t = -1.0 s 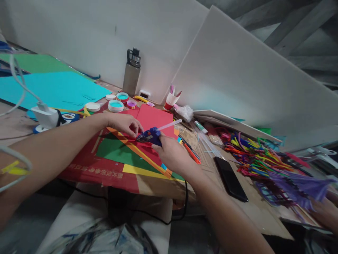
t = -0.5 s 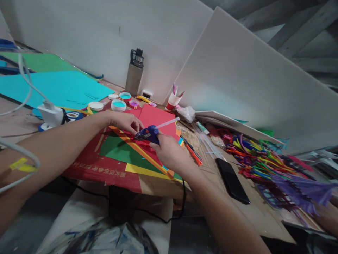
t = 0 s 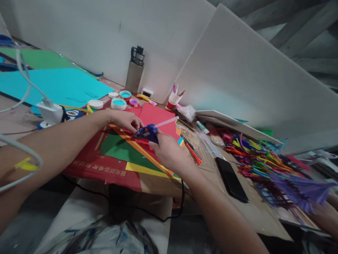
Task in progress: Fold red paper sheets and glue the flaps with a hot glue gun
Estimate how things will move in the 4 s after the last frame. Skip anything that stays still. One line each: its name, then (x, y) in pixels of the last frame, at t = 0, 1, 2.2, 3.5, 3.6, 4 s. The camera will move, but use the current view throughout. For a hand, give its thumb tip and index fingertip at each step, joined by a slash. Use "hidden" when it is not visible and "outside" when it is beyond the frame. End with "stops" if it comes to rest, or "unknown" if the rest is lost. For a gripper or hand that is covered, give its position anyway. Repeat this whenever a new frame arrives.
blue hot glue gun: (149, 132) (151, 133) (158, 136) (168, 140) (165, 139) (153, 133)
right hand: (151, 142)/(151, 139) (151, 142)/(151, 140) (159, 145)/(159, 141) (169, 149)/(168, 144) (166, 147)/(166, 143) (156, 143)/(155, 138)

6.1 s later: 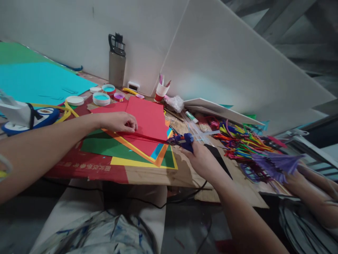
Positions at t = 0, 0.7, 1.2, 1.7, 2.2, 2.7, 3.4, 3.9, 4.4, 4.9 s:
blue hot glue gun: (185, 141) (187, 141) (188, 141) (195, 142) (197, 142) (192, 143) (172, 138) (170, 139) (184, 137) (189, 136)
left hand: (134, 132)/(132, 133) (135, 132)/(132, 133) (134, 132)/(130, 134) (136, 133)/(137, 131) (138, 137)/(142, 135) (147, 137)/(145, 137) (144, 134)/(144, 136) (145, 134)/(144, 136) (144, 134)/(144, 136) (147, 134)/(144, 136)
right hand: (183, 147)/(184, 145) (187, 148)/(187, 143) (186, 148)/(186, 143) (191, 149)/(193, 150) (194, 149)/(197, 150) (187, 150)/(189, 150) (171, 147)/(169, 136) (169, 146)/(168, 136) (180, 143)/(181, 143) (189, 140)/(188, 140)

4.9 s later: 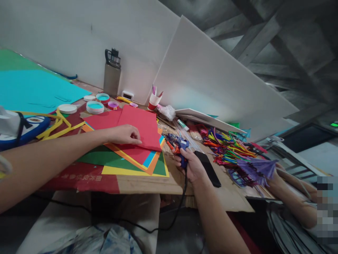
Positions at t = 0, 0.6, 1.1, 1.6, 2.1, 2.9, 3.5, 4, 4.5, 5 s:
blue hot glue gun: (180, 144) (183, 142) (186, 137) (186, 137) (185, 138) (177, 132) (178, 138) stops
folded red paper sheet: (140, 127) (140, 127) (140, 127) (140, 127) (140, 127) (140, 127) (138, 128) (137, 128) (133, 128) (138, 129)
left hand: (141, 143)/(138, 144) (137, 143)/(137, 145) (137, 145)/(136, 145) (136, 146)/(137, 146) (137, 148)/(137, 145) (135, 148)/(136, 145) (136, 141)/(136, 132) (134, 144)/(130, 126) (125, 111)/(126, 108) (137, 134)/(134, 119)
right hand: (180, 148)/(179, 148) (182, 146)/(181, 147) (186, 136)/(184, 138) (187, 135)/(184, 138) (185, 134)/(183, 139) (176, 131)/(177, 130) (135, 122)/(137, 117) (135, 132)/(139, 125) (122, 126)/(128, 117) (129, 124)/(130, 117)

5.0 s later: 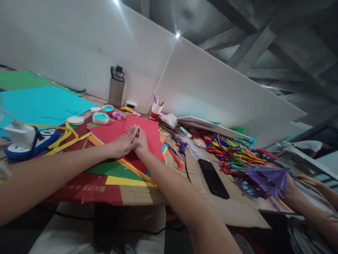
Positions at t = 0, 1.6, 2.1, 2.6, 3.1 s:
folded red paper sheet: (142, 138) (142, 139) (138, 139) (135, 144) (138, 144)
left hand: (140, 142)/(138, 128) (135, 135)/(131, 136) unknown
right hand: (133, 133)/(134, 126) (133, 141)/(138, 133) (141, 142)/(146, 136) (139, 145)/(144, 138) (142, 144)/(145, 137)

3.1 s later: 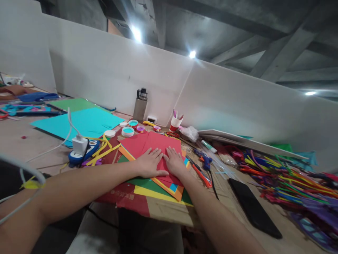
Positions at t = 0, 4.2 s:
folded red paper sheet: (161, 155) (154, 150)
left hand: (169, 174)/(164, 154) (159, 166)/(165, 170)
right hand: (164, 155)/(167, 149) (107, 141)/(100, 138)

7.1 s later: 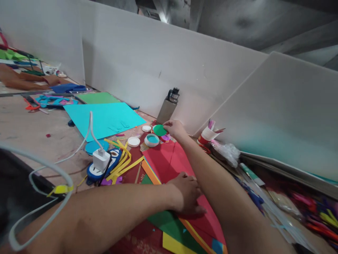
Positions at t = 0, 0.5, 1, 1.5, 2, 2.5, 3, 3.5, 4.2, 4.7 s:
green paper circle: (160, 131) (168, 137) (167, 137) (166, 136) (163, 134) (160, 130) (178, 133) (157, 148) (197, 163) (196, 156)
white lid with turquoise inside: hidden hidden hidden hidden hidden hidden hidden hidden (200, 148) (192, 149)
left hand: (208, 214)/(204, 194) (207, 213)/(205, 192) (208, 213)/(205, 192) (208, 213)/(204, 193) (209, 215)/(205, 193) (209, 214)/(205, 194) (209, 212)/(206, 194) (209, 213)/(208, 192) (195, 145)/(192, 146) (195, 151)/(194, 152)
right hand: (165, 127)/(162, 126) (172, 134)/(170, 134) (170, 133)/(170, 133) (171, 131)/(171, 132) (168, 131)/(167, 131) (165, 128)/(166, 129) (182, 132)/(182, 131) (161, 143)/(159, 143) (205, 160)/(201, 159) (206, 157)/(205, 155)

